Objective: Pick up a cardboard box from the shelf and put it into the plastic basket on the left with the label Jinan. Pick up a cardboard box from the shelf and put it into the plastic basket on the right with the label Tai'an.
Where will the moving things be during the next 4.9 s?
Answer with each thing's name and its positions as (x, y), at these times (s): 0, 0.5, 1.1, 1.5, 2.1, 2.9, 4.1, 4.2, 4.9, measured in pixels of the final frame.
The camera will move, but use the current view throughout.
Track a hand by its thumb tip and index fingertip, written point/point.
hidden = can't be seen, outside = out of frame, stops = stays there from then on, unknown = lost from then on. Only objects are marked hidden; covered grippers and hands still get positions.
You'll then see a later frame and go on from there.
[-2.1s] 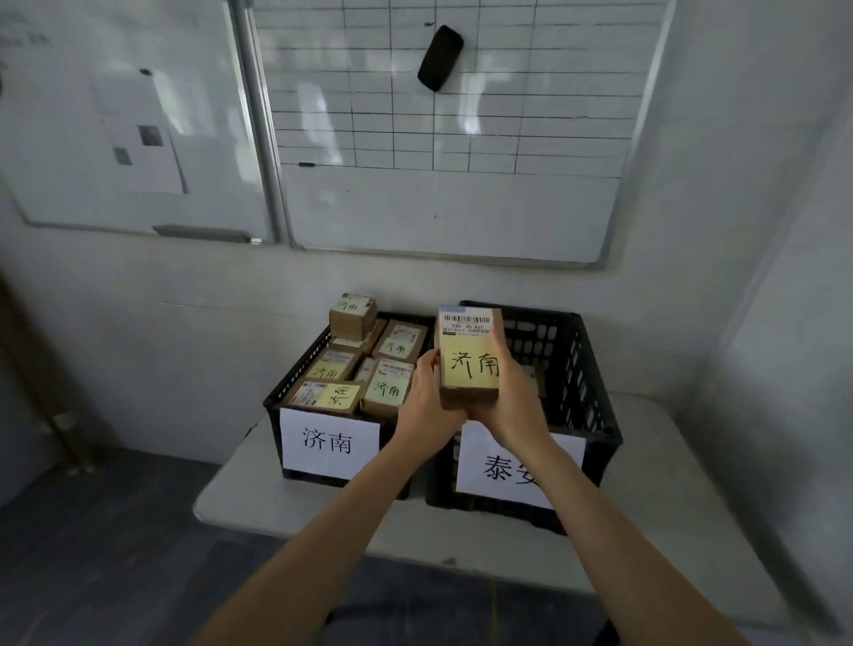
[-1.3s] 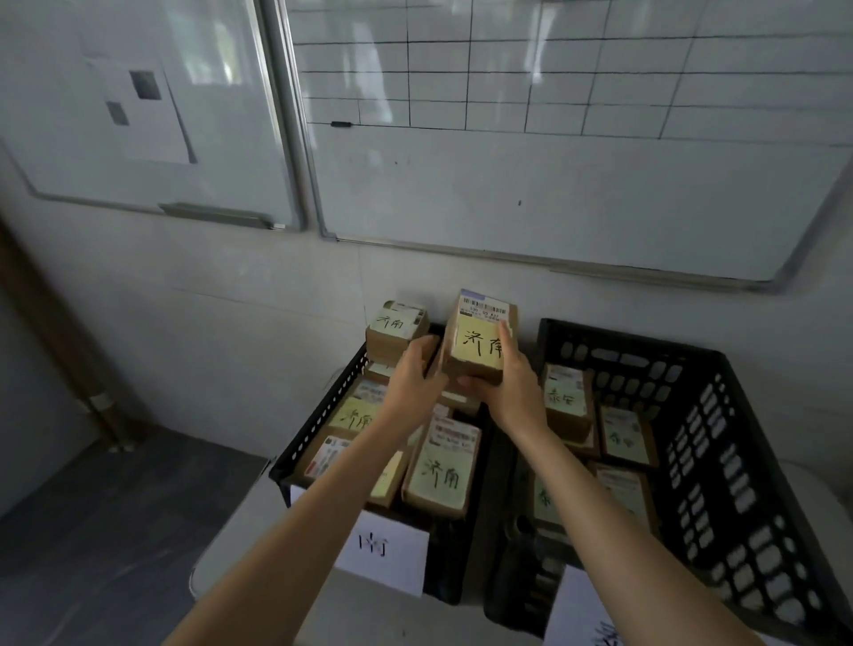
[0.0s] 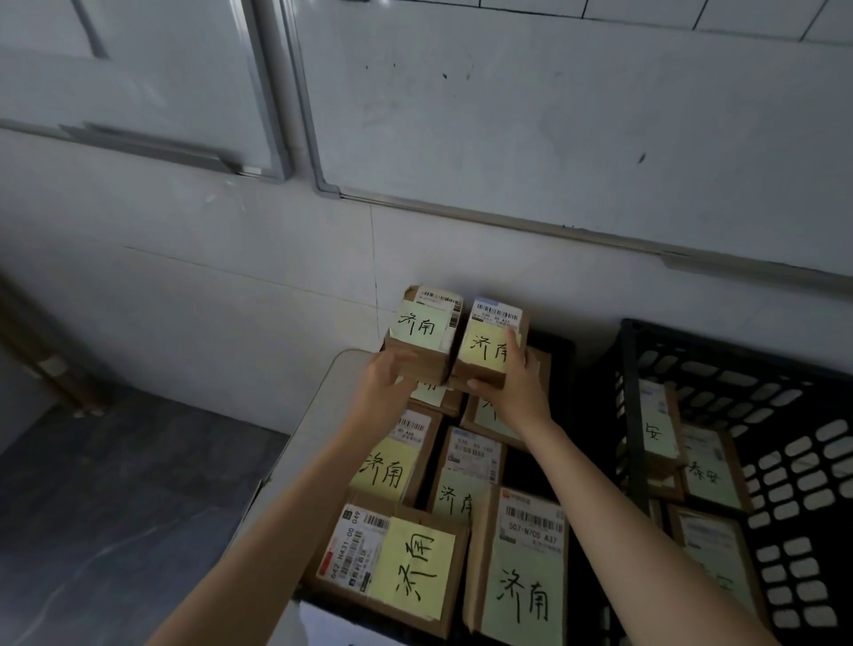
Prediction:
left hand: (410, 376)/(417, 355) (389, 389)/(386, 359) unknown
right hand: (464, 378)/(514, 319) (477, 361)/(540, 297) outside unknown

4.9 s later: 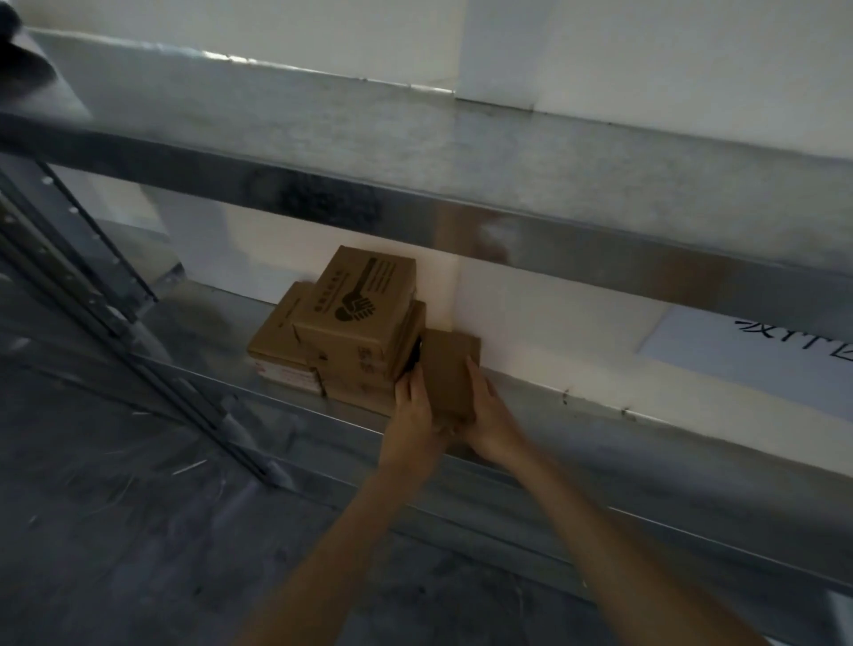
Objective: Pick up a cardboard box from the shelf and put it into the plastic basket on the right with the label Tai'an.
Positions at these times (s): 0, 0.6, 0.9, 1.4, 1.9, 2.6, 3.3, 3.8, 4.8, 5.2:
small cardboard box with yellow Tai'an note: (449, 377) (473, 371) (574, 384) outside hidden hidden hidden hidden hidden hidden
left hand: (449, 422)/(420, 363) (498, 424)/(443, 358) (595, 436)/(544, 359) outside unknown
right hand: (443, 420)/(472, 355) (462, 421)/(501, 347) (572, 436)/(621, 360) outside unknown

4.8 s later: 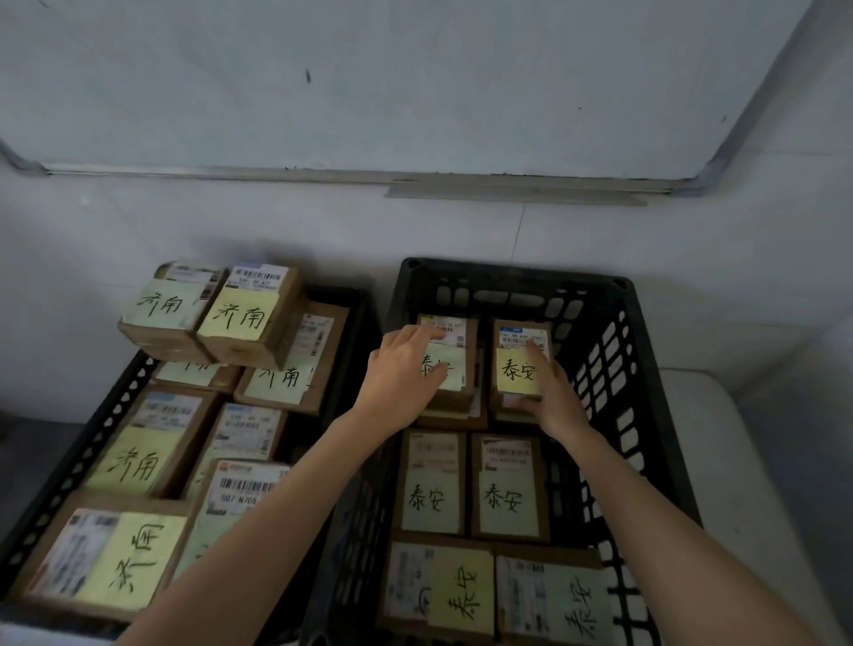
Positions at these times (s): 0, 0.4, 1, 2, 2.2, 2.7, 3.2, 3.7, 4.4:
small cardboard box with yellow Tai'an note: (521, 366) (518, 363) (508, 362) (512, 366) (509, 387) stops
left hand: (444, 362)/(443, 326) (450, 353)/(453, 323) (446, 354)/(449, 325) (401, 358)/(384, 307) (302, 376)/(260, 307) unknown
right hand: (509, 401)/(529, 339) (511, 395)/(526, 336) (494, 402)/(521, 334) (494, 373)/(524, 300) (413, 352)/(442, 256) unknown

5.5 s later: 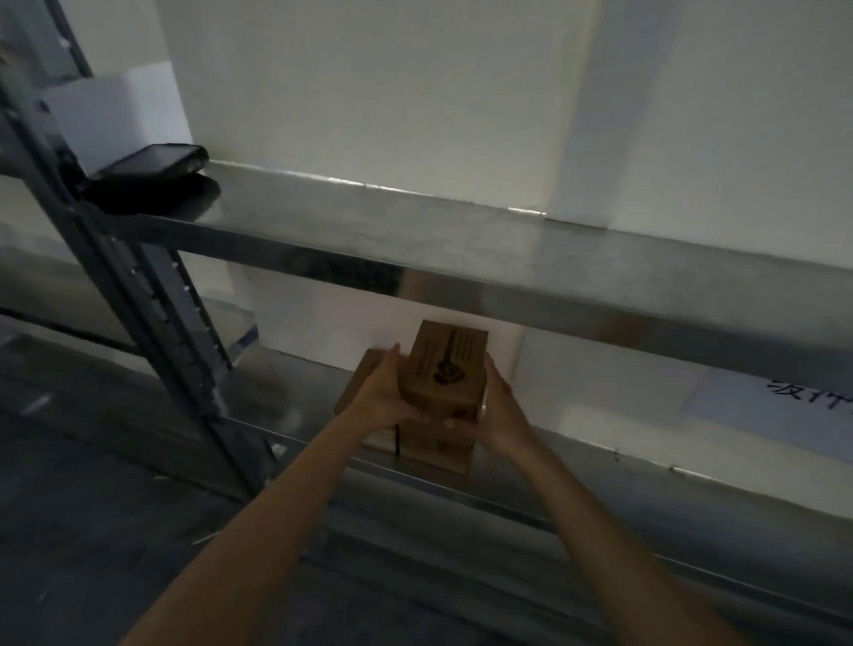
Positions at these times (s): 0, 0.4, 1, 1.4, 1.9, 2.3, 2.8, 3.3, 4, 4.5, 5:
printed cardboard box with pale green Tai'an note: (444, 369) (444, 364) (656, 441) outside hidden hidden hidden hidden hidden hidden hidden
left hand: (432, 417)/(398, 348) (445, 418)/(419, 352) (666, 508)/(594, 390) outside unknown
right hand: (429, 423)/(471, 348) (433, 413)/(477, 337) (647, 522)/(721, 415) outside unknown

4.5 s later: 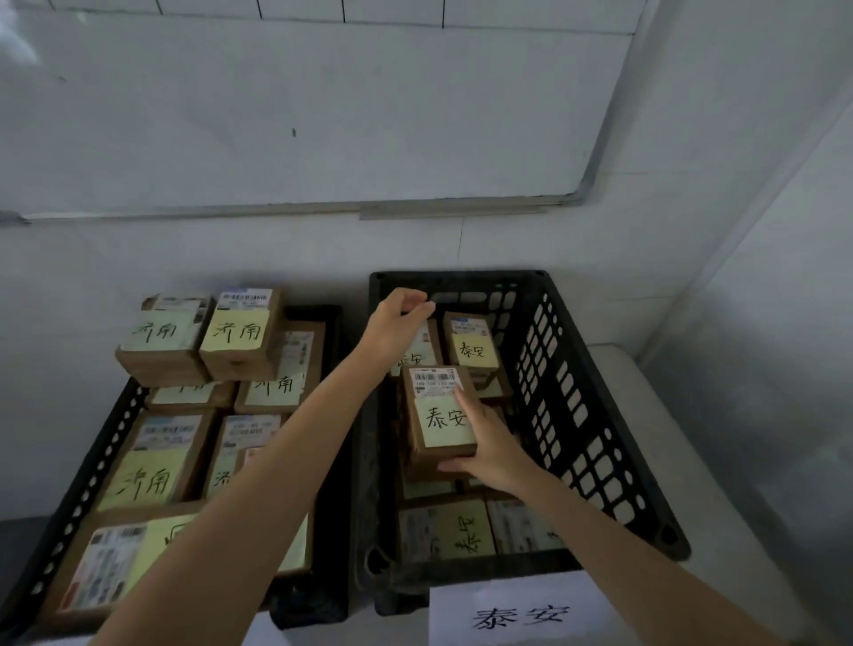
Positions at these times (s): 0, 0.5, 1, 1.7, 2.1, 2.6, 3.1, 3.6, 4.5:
printed cardboard box with pale green Tai'an note: (441, 417) (419, 418) (420, 419) (431, 453) stops
left hand: (431, 302)/(426, 294) (411, 315)/(410, 307) (406, 319)/(409, 316) outside unknown
right hand: (435, 465)/(458, 382) (426, 468)/(439, 394) (429, 459)/(430, 392) (148, 497)/(130, 395) unknown

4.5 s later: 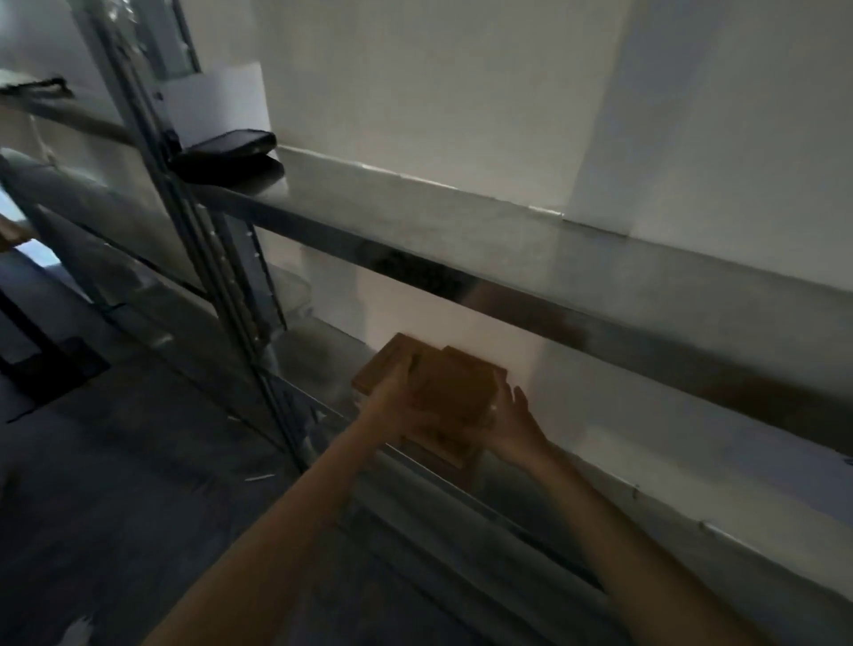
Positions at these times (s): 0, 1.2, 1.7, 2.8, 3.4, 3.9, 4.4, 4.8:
larger cardboard box with pale green Tai'an note: (453, 402) (545, 454) outside hidden hidden hidden hidden hidden
left hand: (429, 420)/(418, 365) (530, 487)/(522, 403) outside unknown
right hand: (446, 425)/(494, 365) (535, 510)/(604, 424) outside unknown

